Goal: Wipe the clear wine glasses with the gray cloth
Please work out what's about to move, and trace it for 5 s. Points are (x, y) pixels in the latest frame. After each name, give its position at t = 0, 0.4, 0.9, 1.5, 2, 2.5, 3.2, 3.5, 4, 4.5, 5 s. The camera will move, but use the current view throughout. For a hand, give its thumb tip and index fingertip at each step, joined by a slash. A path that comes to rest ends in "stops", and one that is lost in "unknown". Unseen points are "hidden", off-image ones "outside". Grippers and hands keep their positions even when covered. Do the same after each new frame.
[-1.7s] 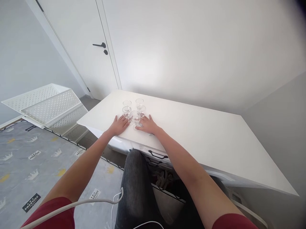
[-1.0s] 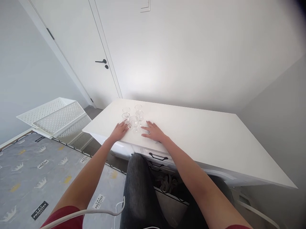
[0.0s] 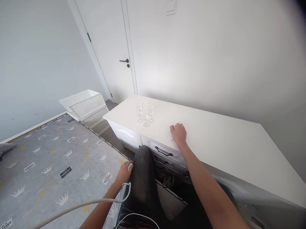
gray cloth: (173, 135) (175, 138) (181, 135) (200, 131) (208, 133) (235, 133) (239, 131) (235, 133) (237, 132) (233, 128) (225, 130)
clear wine glass: (146, 118) (146, 118) (146, 118) (146, 118) (150, 116) (212, 119) (221, 125) (224, 127) (224, 125) (225, 124) (219, 127)
left hand: (132, 164)/(134, 163) (118, 186)/(119, 179) (119, 149)/(121, 148) (142, 116)/(144, 117) (148, 115)/(151, 115) (217, 116)/(221, 117) (228, 125)/(233, 123) (230, 126)/(236, 127) (228, 126)/(235, 124) (228, 122)/(233, 122) (227, 120)/(225, 123)
right hand: (173, 126)/(174, 128) (174, 128)/(175, 126) (180, 132)/(179, 134) (204, 129)/(207, 135) (214, 129)/(213, 128) (238, 129)/(236, 130) (241, 128)/(244, 129) (235, 131)/(241, 124) (242, 132)/(242, 124) (231, 129)/(236, 122) (224, 132)/(224, 122)

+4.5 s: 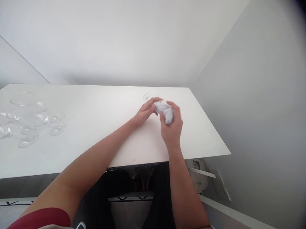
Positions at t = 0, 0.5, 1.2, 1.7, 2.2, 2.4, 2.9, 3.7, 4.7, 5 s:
gray cloth: (165, 111) (158, 117) (183, 113) (175, 109) (173, 104) (168, 114) (180, 111) (168, 111) (155, 119) (149, 131)
clear wine glass: (157, 106) (154, 111) (168, 116) (166, 110) (165, 107) (164, 112) (170, 114) (157, 97) (164, 107) (152, 110)
left hand: (157, 105)/(164, 101) (156, 102)/(158, 104) (164, 122)/(162, 131) (163, 114)/(156, 121) (163, 113)/(157, 120) (165, 126)/(157, 128) (165, 118)/(157, 126) (157, 104)/(160, 109) (160, 109)/(154, 111) (151, 104)/(161, 101)
right hand: (162, 114)/(166, 102) (157, 120)/(154, 107) (186, 110)/(190, 100) (192, 111)/(180, 103) (163, 114)/(169, 96) (162, 118)/(157, 113) (195, 110)/(183, 101) (172, 113)/(174, 115) (162, 112)/(161, 111) (151, 116)/(146, 121)

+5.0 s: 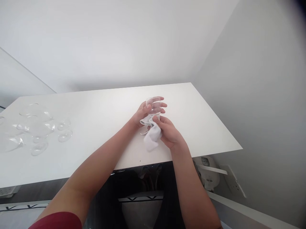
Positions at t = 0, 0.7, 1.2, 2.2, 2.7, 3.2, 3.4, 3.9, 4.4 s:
gray cloth: (152, 132) (148, 133) (154, 124) (143, 132) (151, 118) (166, 118) (153, 128) (163, 121) (158, 138)
clear wine glass: (153, 110) (148, 108) (153, 114) (147, 109) (145, 102) (149, 103) (145, 107) (146, 99) (156, 103)
left hand: (152, 103)/(162, 99) (144, 99)/(155, 102) (151, 105)/(163, 106) (140, 98)/(152, 100) (136, 92)/(146, 90) (139, 100)/(150, 90) (137, 99)/(150, 92) (138, 95)/(145, 86) (158, 107)/(159, 92)
right hand: (152, 116)/(148, 122) (150, 115)/(150, 125) (168, 106)/(156, 107) (142, 120)/(143, 126) (166, 109)/(158, 109) (167, 112)/(166, 113) (155, 116)/(153, 119) (165, 113)/(162, 113) (155, 126)/(151, 118)

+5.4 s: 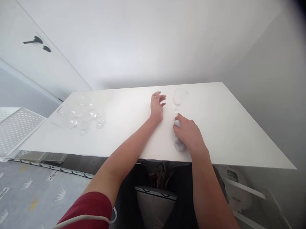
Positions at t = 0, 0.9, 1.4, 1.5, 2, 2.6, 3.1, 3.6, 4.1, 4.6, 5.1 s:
gray cloth: (179, 135) (158, 135) (160, 130) (158, 131) (153, 119) (150, 130) (149, 133) (144, 129) (152, 133) (145, 131) (152, 131)
clear wine glass: (179, 101) (188, 103) stops
clear wine glass: (93, 116) (92, 123) (92, 119) (97, 118) (138, 122) (141, 122) (140, 124) (138, 125) (141, 125) (139, 127) (141, 124)
left hand: (158, 91)/(161, 93) (87, 125)/(92, 124) (83, 122)/(94, 117) (90, 120)/(100, 116) (141, 121)/(140, 115) (142, 125)/(144, 116) (137, 124)/(141, 114) (135, 122)/(143, 118) (136, 123)/(143, 118) (134, 121)/(141, 121) (139, 124)/(141, 116)
right hand: (179, 125)/(176, 121) (162, 128)/(158, 121) (164, 124)/(163, 123) (163, 126)/(161, 121) (158, 128)/(154, 122) (152, 135)/(152, 110) (151, 133)/(146, 115) (150, 138)/(141, 121) (155, 135)/(149, 118) (152, 140)/(142, 124) (149, 129)/(147, 118)

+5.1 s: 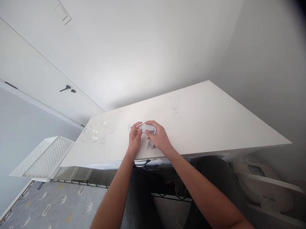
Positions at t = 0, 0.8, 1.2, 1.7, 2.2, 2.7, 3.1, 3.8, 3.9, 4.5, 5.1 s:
gray cloth: (149, 132) (157, 126) (155, 127) (148, 122) (155, 127) (143, 129) (138, 132) (144, 136) (142, 137) (142, 140) (162, 120)
clear wine glass: (141, 128) (152, 126) (150, 124) (145, 122) (152, 130) (143, 125) (138, 125) (140, 123) (138, 126) stops
left hand: (139, 129)/(142, 123) (150, 133)/(150, 136) (146, 132)/(149, 137) (144, 131)/(145, 140) (152, 136)/(149, 143) (145, 135)/(145, 140) (143, 133)/(141, 140) (135, 127)/(141, 124) (133, 127)/(143, 124) (135, 127)/(141, 124) (135, 127)/(136, 121)
right hand: (146, 131)/(144, 123) (158, 119)/(157, 112) (159, 120)/(160, 123) (150, 125)/(149, 110) (149, 125)/(149, 129) (153, 118)/(144, 116) (139, 132)/(138, 119) (144, 126)/(145, 132) (142, 127)/(141, 134) (140, 132)/(139, 135) (164, 121)/(164, 117)

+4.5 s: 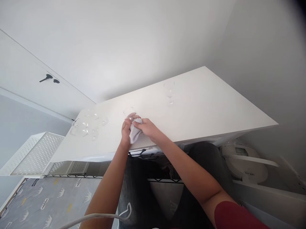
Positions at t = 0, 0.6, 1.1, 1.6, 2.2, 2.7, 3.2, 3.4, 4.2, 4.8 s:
gray cloth: (135, 130) (156, 108) (145, 117) (144, 119) (145, 123) (143, 127) hidden hidden hidden hidden
clear wine glass: (131, 116) (130, 114) (129, 116) (130, 116) (129, 116) (131, 116) (135, 115) (136, 115) (153, 98) (150, 99)
left hand: (127, 117)/(134, 114) (128, 117)/(129, 111) (129, 119)/(128, 111) (131, 121)/(128, 110) (127, 121)/(128, 111) (132, 119)/(129, 110) (138, 119)/(133, 109) (138, 119)/(132, 108) (133, 115)/(138, 114) (127, 123)/(133, 128)
right hand: (133, 122)/(132, 125) (158, 109)/(157, 105) (150, 110)/(147, 110) (146, 112)/(144, 111) (147, 112)/(143, 121) (140, 126)/(143, 128) (142, 132)/(142, 130) (142, 131)/(142, 129) (154, 117)/(155, 113) (152, 117)/(152, 113)

